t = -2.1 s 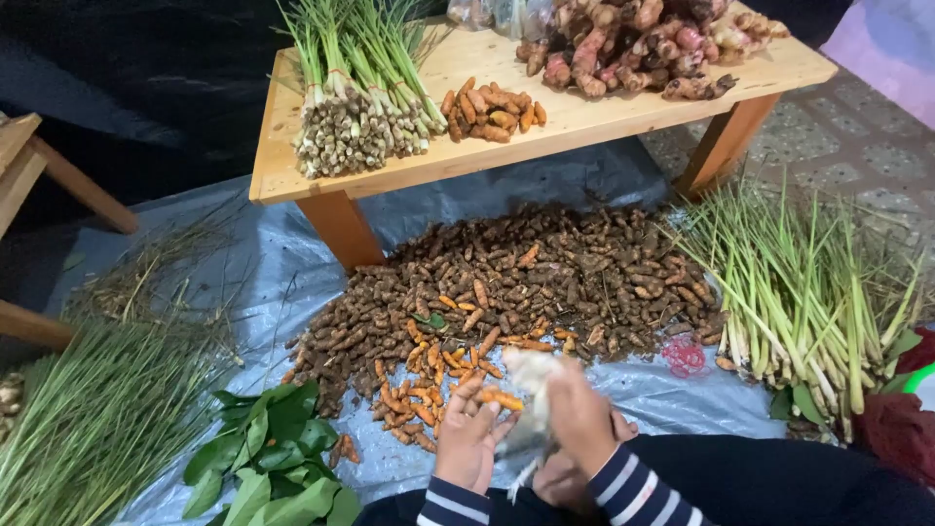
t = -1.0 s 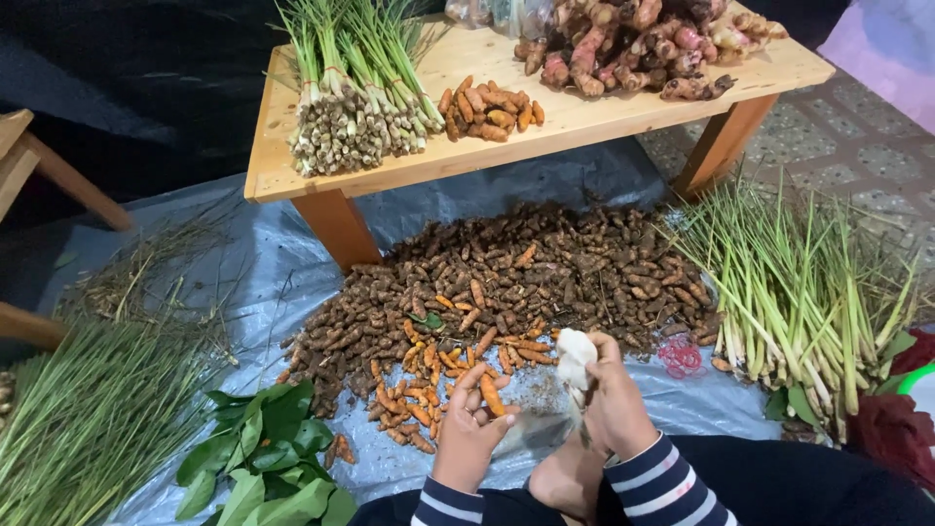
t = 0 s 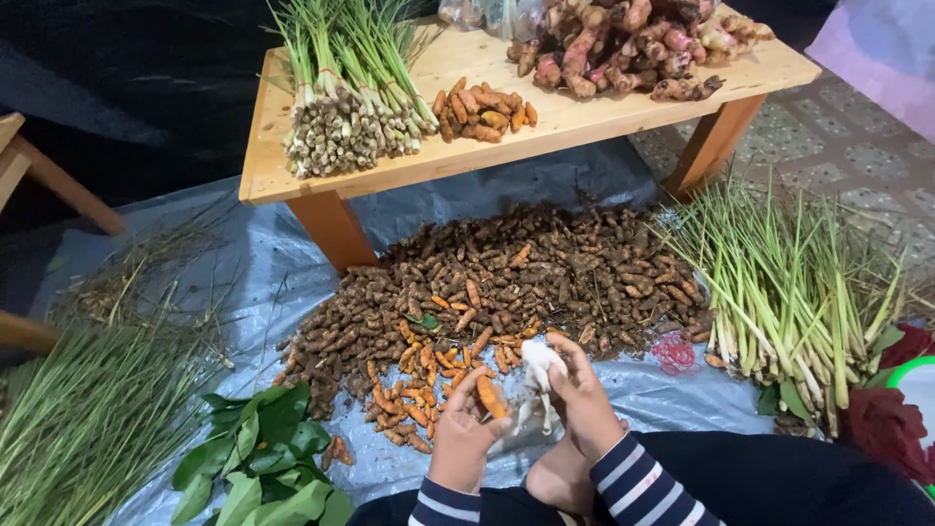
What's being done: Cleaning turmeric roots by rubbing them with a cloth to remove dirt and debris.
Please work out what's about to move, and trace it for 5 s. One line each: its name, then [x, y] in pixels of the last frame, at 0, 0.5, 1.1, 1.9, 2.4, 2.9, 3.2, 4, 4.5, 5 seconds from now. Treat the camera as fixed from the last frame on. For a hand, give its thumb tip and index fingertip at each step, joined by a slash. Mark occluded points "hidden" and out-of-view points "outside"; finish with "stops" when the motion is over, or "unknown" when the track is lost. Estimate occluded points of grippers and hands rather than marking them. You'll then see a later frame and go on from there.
white cloth: [539, 373] [525, 379] [521, 380] [515, 375] [517, 385] [525, 381] [513, 386] [508, 393] [487, 398] [528, 386]
orange turmeric root: [491, 397] [505, 405] [508, 410] [498, 396] [496, 396] [503, 399] [510, 411] [504, 410] [500, 407] [495, 403]
left hand: [508, 427]/[483, 368] [517, 438]/[500, 378] [517, 437]/[502, 378] [511, 423]/[489, 371] [506, 423]/[488, 372] [510, 427]/[494, 377] [511, 430]/[505, 389] [511, 426]/[498, 394] [483, 408]/[483, 381] [470, 396]/[481, 396]
right hand: [548, 371]/[548, 337] [548, 395]/[516, 373] [545, 399]/[509, 375] [528, 391]/[514, 360] [529, 393]/[515, 372] [536, 379]/[520, 362] [524, 390]/[510, 367] [514, 404]/[501, 381] [493, 418]/[479, 380] [539, 379]/[528, 355]

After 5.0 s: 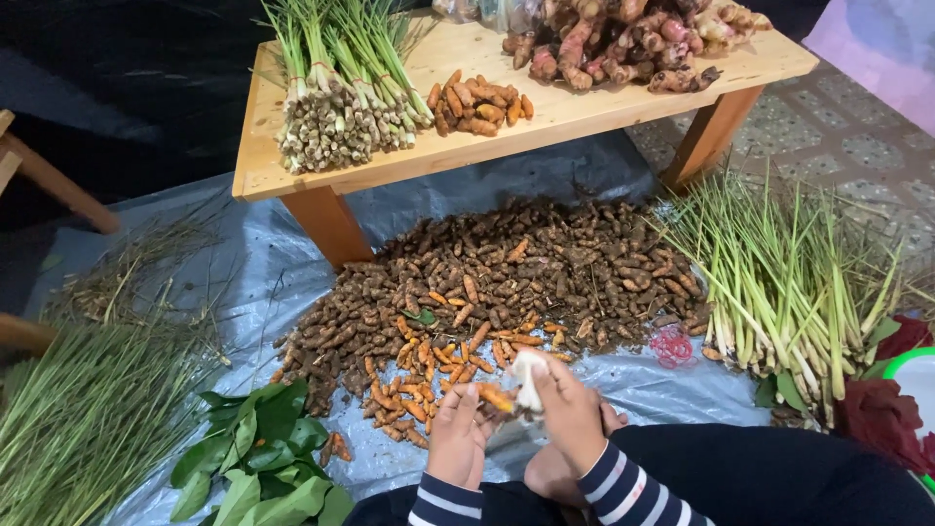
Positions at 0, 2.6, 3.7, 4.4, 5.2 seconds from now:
white cloth: [527, 380] [513, 342] [530, 389] [563, 376] [573, 355]
left hand: [470, 390]/[481, 390] [502, 378]/[514, 362] [488, 375]/[503, 369] [493, 396]/[490, 375] [400, 390]/[398, 391]
right hand: [539, 373]/[528, 349] [517, 329]/[506, 320] [538, 399]/[557, 386] [587, 362]/[559, 354] [600, 334]/[567, 327]

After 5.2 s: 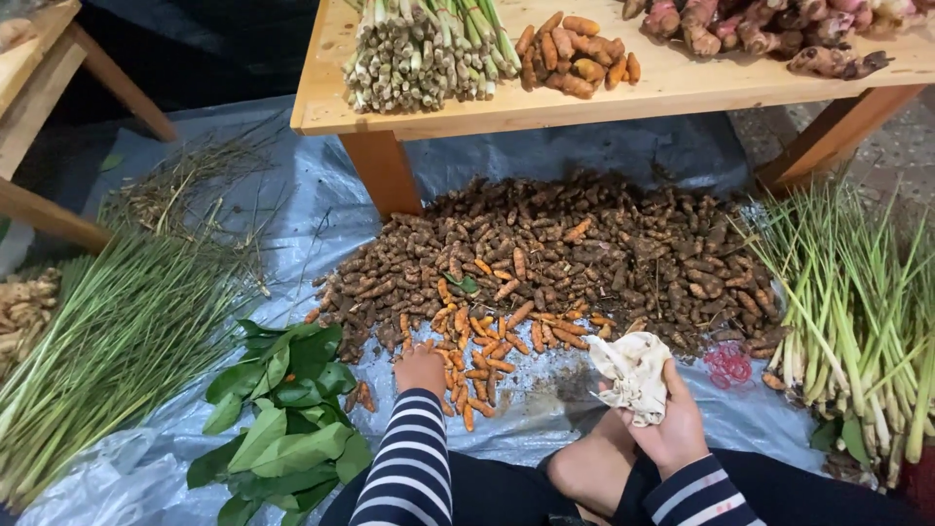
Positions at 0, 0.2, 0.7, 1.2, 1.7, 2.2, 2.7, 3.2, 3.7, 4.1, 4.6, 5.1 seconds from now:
white cloth: [633, 376] [634, 373] [646, 379] [661, 377] [661, 377] [576, 331] [563, 315] [566, 321] [569, 321] [590, 324] [584, 330] [589, 315]
orange turmeric root: hidden hidden hidden [517, 374] [566, 342] hidden hidden hidden hidden [559, 338] [560, 343] [542, 333]
left hand: [433, 365]/[430, 364] [433, 364]/[428, 362] [445, 371]/[424, 360] [511, 384]/[523, 371] [563, 358]/[564, 355] [568, 357]/[570, 356] [549, 353]/[558, 340] [552, 350]/[565, 350] [558, 351]/[557, 351] [548, 347]/[565, 346] [545, 346]/[564, 353] [526, 336]/[543, 342]
right hand: [670, 359]/[631, 342] [671, 360]/[634, 343] [690, 371]/[645, 349] [699, 384]/[656, 356] [708, 370]/[666, 340] [586, 340]/[575, 323] [570, 330]/[566, 306] [573, 331]/[567, 313] [577, 333]/[568, 314] [621, 311]/[581, 325] [603, 317]/[586, 303] [596, 335]/[581, 312]

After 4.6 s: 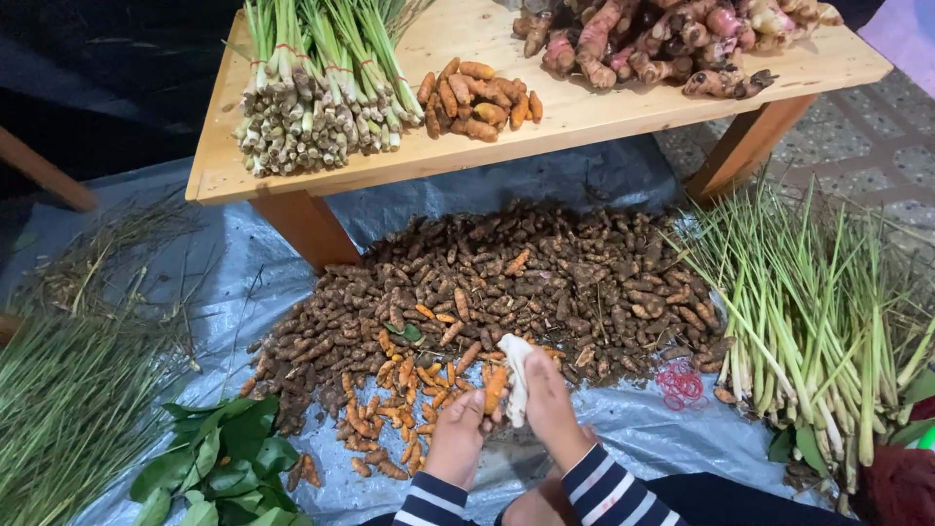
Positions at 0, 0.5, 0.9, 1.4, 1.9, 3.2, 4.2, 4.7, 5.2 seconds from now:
white cloth: [514, 374] [512, 362] [495, 384] [497, 371] [514, 375] [499, 396] [483, 392] stops
orange turmeric root: [494, 389] [474, 381] [472, 387] [470, 393] [483, 382] [477, 391] [462, 389] stops
left hand: [479, 394]/[499, 399] [458, 387]/[476, 391] [461, 393]/[478, 389] [455, 387]/[474, 392] [472, 395]/[484, 391] [442, 391]/[450, 363] [471, 401]/[468, 387] [464, 397]/[460, 386] [467, 405]/[462, 383]
right hand: [530, 359]/[515, 345] [522, 380]/[502, 361] [491, 395]/[480, 388] [513, 384]/[489, 369] [534, 360]/[512, 361] [500, 386]/[490, 370] [493, 387]/[486, 377] [503, 383]/[494, 364] [493, 392]/[484, 368]

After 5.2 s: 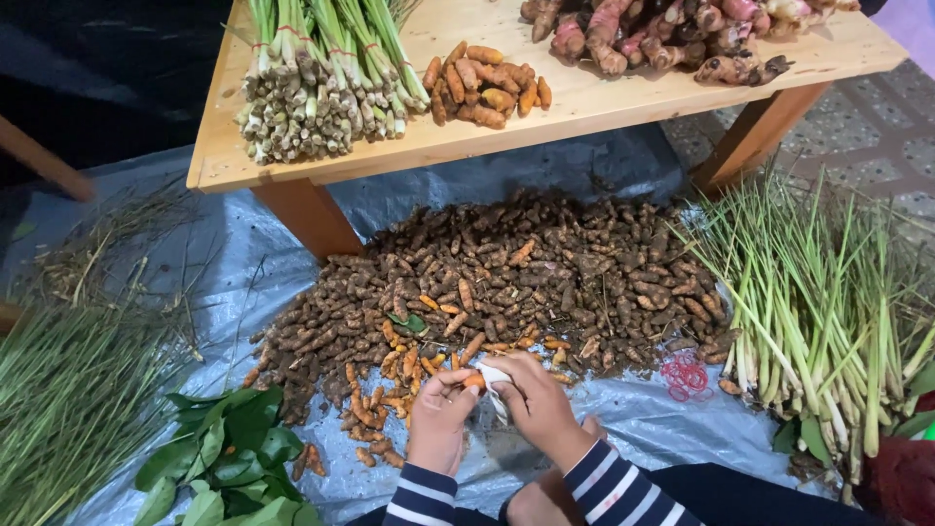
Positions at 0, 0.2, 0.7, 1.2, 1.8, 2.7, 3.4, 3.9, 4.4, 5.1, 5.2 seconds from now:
white cloth: [494, 384] [492, 382] [497, 370] [514, 369] [516, 367] [499, 385] [488, 377] [516, 374] [511, 378] [527, 366] [525, 367]
orange turmeric root: [470, 380] [467, 382] [474, 377] [480, 377] [485, 372] [483, 385] [487, 379] [490, 375] [487, 375] [481, 369] [480, 370]
right hand: [498, 384]/[489, 359] [497, 386]/[490, 362] [508, 372]/[496, 356] [523, 363]/[512, 344] [526, 365]/[515, 339] [502, 382]/[493, 368] [493, 386]/[488, 359] [530, 355]/[517, 338] [520, 363]/[513, 345] [535, 351]/[530, 326] [530, 355]/[531, 334]

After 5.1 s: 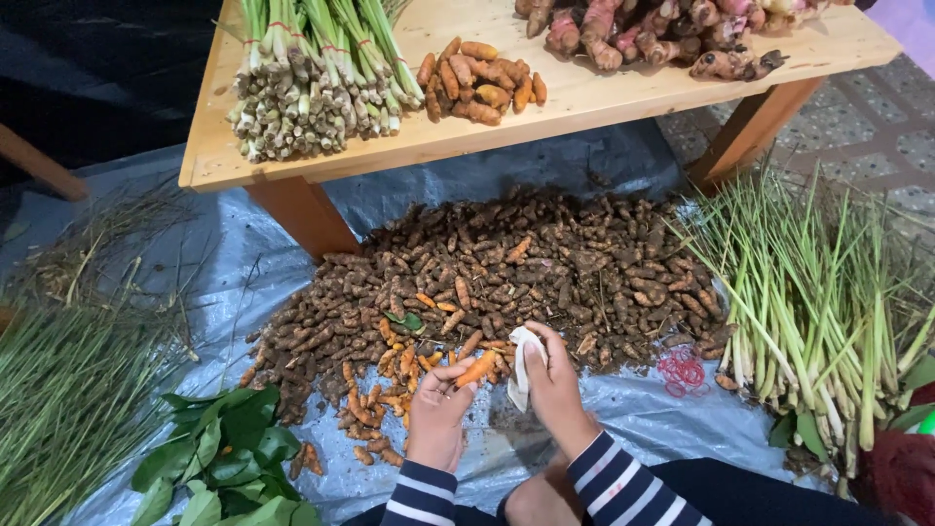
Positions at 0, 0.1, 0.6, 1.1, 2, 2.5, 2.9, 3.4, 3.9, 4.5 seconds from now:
white cloth: [523, 364] [520, 366] [501, 376] [512, 370] [532, 355] [520, 372] [501, 386] [493, 398] [502, 391] [488, 371]
orange turmeric root: [476, 368] [475, 369] [472, 370] [477, 373] [468, 376] [491, 379] [488, 392] [491, 369] [488, 387] hidden
left hand: [471, 391]/[463, 375] [470, 391]/[464, 365] [474, 388]/[466, 365] [478, 393]/[464, 368] [453, 375]/[476, 359] [476, 384]/[494, 382] [479, 385]/[493, 396] [490, 389]/[485, 378] [476, 386]/[483, 374] [476, 384]/[478, 397]
right hand: [530, 349]/[525, 324] [526, 353]/[526, 332] [502, 383]/[501, 366] [514, 364]/[510, 351] [538, 350]/[538, 329] [537, 350]/[520, 340] [505, 371]/[500, 361] [502, 380]/[486, 373] [507, 372]/[494, 356] [493, 382]/[496, 363]

